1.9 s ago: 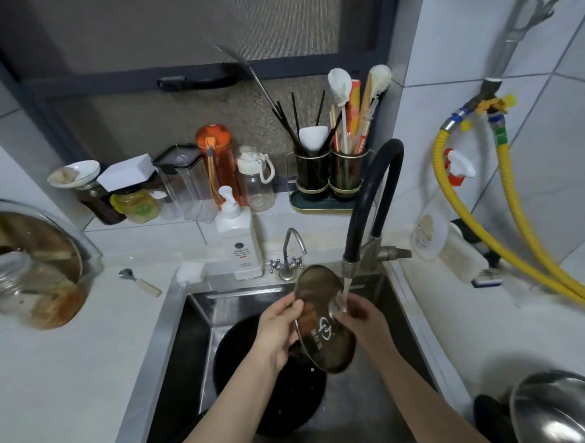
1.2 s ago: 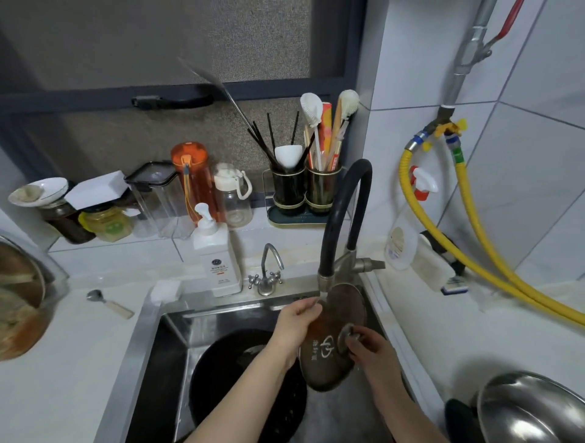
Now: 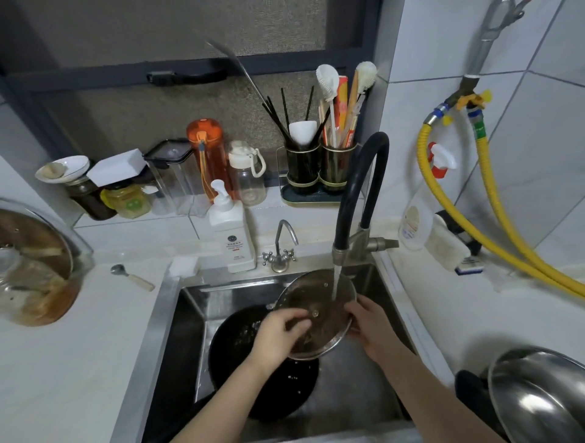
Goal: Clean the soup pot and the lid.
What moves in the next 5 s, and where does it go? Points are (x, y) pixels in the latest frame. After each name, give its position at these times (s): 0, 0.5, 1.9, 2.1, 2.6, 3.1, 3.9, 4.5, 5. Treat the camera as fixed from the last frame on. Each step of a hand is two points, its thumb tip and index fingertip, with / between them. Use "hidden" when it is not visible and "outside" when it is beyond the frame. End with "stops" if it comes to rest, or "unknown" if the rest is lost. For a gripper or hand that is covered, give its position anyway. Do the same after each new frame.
brown glass pot lid with logo: (315, 313) (302, 319) (295, 306) (320, 302) (349, 318) (349, 303) (326, 324) (318, 345) (398, 345)
left hand: (308, 325)/(307, 313) (256, 310)/(262, 308) (318, 344)/(315, 325) (317, 316)/(318, 310) (349, 268)/(348, 276) (333, 273)/(336, 273) (298, 291)/(303, 293) (285, 312)/(294, 317) (346, 321)/(357, 305)
right hand: (343, 307)/(334, 301) (345, 299)/(331, 302) (330, 301)/(330, 303) (337, 284)/(332, 289) (352, 282)/(346, 272) (372, 258)/(393, 240) (335, 309)/(339, 296) (329, 316)/(333, 305) (406, 328)/(410, 306)

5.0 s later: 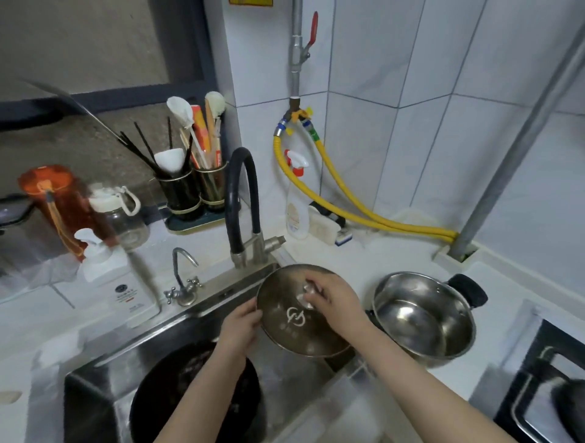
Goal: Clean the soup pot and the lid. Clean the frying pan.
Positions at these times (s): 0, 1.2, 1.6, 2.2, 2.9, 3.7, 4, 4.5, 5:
brown glass pot lid with logo: (304, 311) (415, 314) (411, 314) (394, 299) (353, 258) (348, 246) stops
steel soup pot with black handles: (423, 318) (411, 334) (405, 335) (391, 315) (351, 274) (348, 258) stops
left hand: (261, 313)/(266, 296) (379, 315)/(376, 297) (377, 316)/(351, 302) (350, 301)/(341, 300) (309, 262)/(308, 256) (309, 264)/(294, 266) (283, 319)/(277, 312) outside outside
right hand: (305, 294)/(303, 277) (422, 301)/(420, 285) (432, 296)/(440, 283) (426, 282)/(437, 274) (395, 241)/(398, 239) (369, 260)/(378, 249) (324, 307)/(329, 293) (212, 429)/(219, 404) outside

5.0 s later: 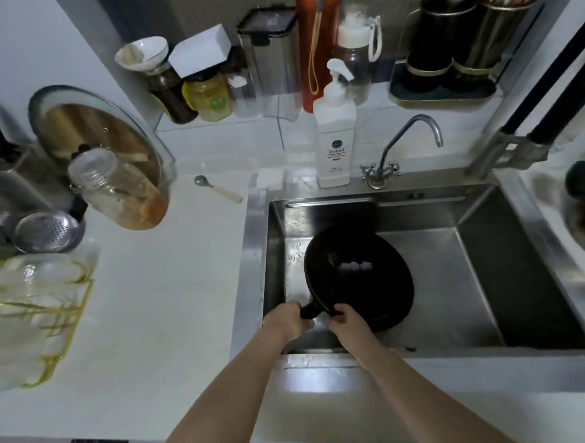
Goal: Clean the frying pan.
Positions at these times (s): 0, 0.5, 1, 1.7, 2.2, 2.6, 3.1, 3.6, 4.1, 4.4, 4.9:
black frying pan: (358, 278) (374, 272) (387, 256) (427, 220) (452, 251) (473, 233) (497, 221) (501, 212) (476, 220) (463, 232) (448, 252)
left hand: (312, 322)/(302, 319) (351, 315)/(343, 315) (357, 303)/(353, 305) (366, 266)/(375, 224) (399, 287)/(411, 252) (428, 284)/(418, 258) (460, 279)/(447, 252) (469, 272)/(455, 249) (448, 273)/(436, 250) (416, 287)/(415, 262) (389, 249)/(362, 252)
right hand: (325, 321)/(333, 305) (382, 301)/(392, 302) (391, 270)/(395, 239) (438, 202)/(454, 169) (455, 213)/(454, 181) (509, 203)/(502, 185) (551, 151)/(539, 153) (551, 152)/(540, 154) (521, 184)/(513, 166) (516, 202)/(518, 193) (533, 242)/(532, 231)

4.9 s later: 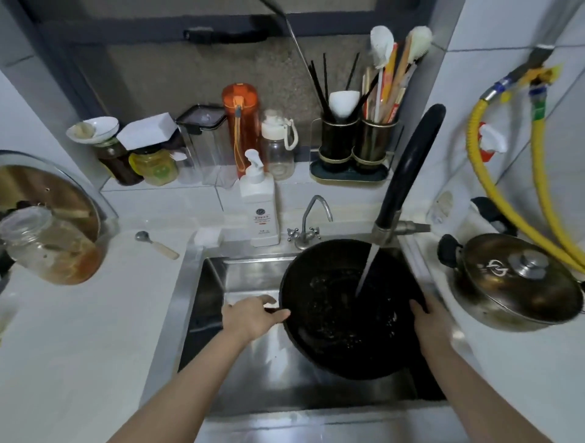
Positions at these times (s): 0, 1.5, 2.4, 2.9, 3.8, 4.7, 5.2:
black frying pan: (352, 309) (329, 333) (307, 335) (327, 315) (322, 325) (324, 297) (348, 294)
left hand: (291, 307)/(274, 309) (267, 317)/(251, 334) (243, 321)/(227, 342) (268, 316)/(254, 336) (265, 320)/(249, 339) (295, 294)/(253, 295) (340, 269)/(307, 266)
right hand: (410, 300)/(413, 290) (397, 330)/(395, 319) (371, 325)/(368, 319) (383, 300)/(382, 290) (376, 311)/(376, 306) (373, 255)/(363, 258) (346, 271)/(343, 271)

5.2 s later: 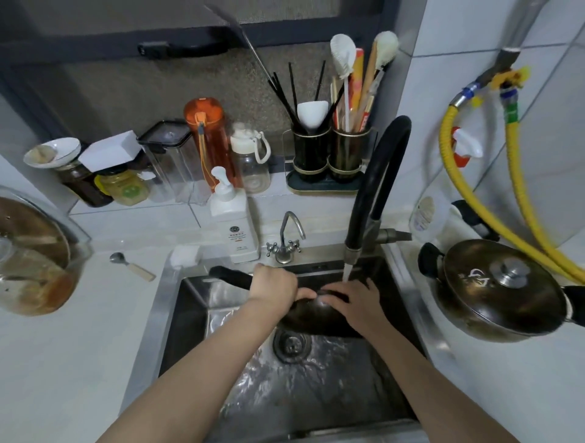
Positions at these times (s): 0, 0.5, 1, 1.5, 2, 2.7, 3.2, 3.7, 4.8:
black frying pan: (324, 315) (357, 335) (356, 329) (326, 351) (355, 344) (331, 344) (313, 312) (298, 311) (314, 345)
left hand: (316, 289)/(282, 286) (327, 296)/(329, 295) (350, 285)/(347, 277) (331, 263)/(319, 273) (317, 253)/(315, 272) (253, 273)/(261, 293) (233, 296)/(240, 305) (217, 321)/(222, 327) (289, 306)/(287, 317)
right hand: (322, 291)/(320, 290) (364, 311)/(364, 314) (362, 305)/(356, 298) (327, 304)/(322, 288) (330, 285)/(325, 276) (327, 312)/(328, 293) (322, 307)/(327, 292) (341, 314)/(352, 318) (336, 298)/(334, 296)

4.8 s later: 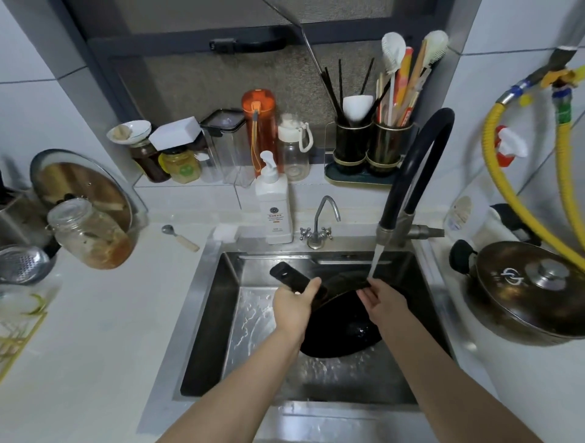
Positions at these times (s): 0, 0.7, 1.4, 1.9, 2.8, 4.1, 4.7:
black frying pan: (340, 318) (366, 314) (379, 302) (363, 299) (358, 306) (307, 325) (307, 331)
left hand: (320, 278)/(317, 289) (333, 302)/(337, 286) (347, 291)/(338, 274) (314, 316)/(318, 311) (303, 309)/(307, 307) (273, 352)/(272, 346) (274, 355)/(266, 363)
right hand: (364, 279)/(362, 279) (356, 289)/(356, 280) (364, 291)/(359, 290) (427, 246)/(428, 235) (419, 315)/(416, 303) (300, 328)/(336, 286) (284, 296)/(316, 256)

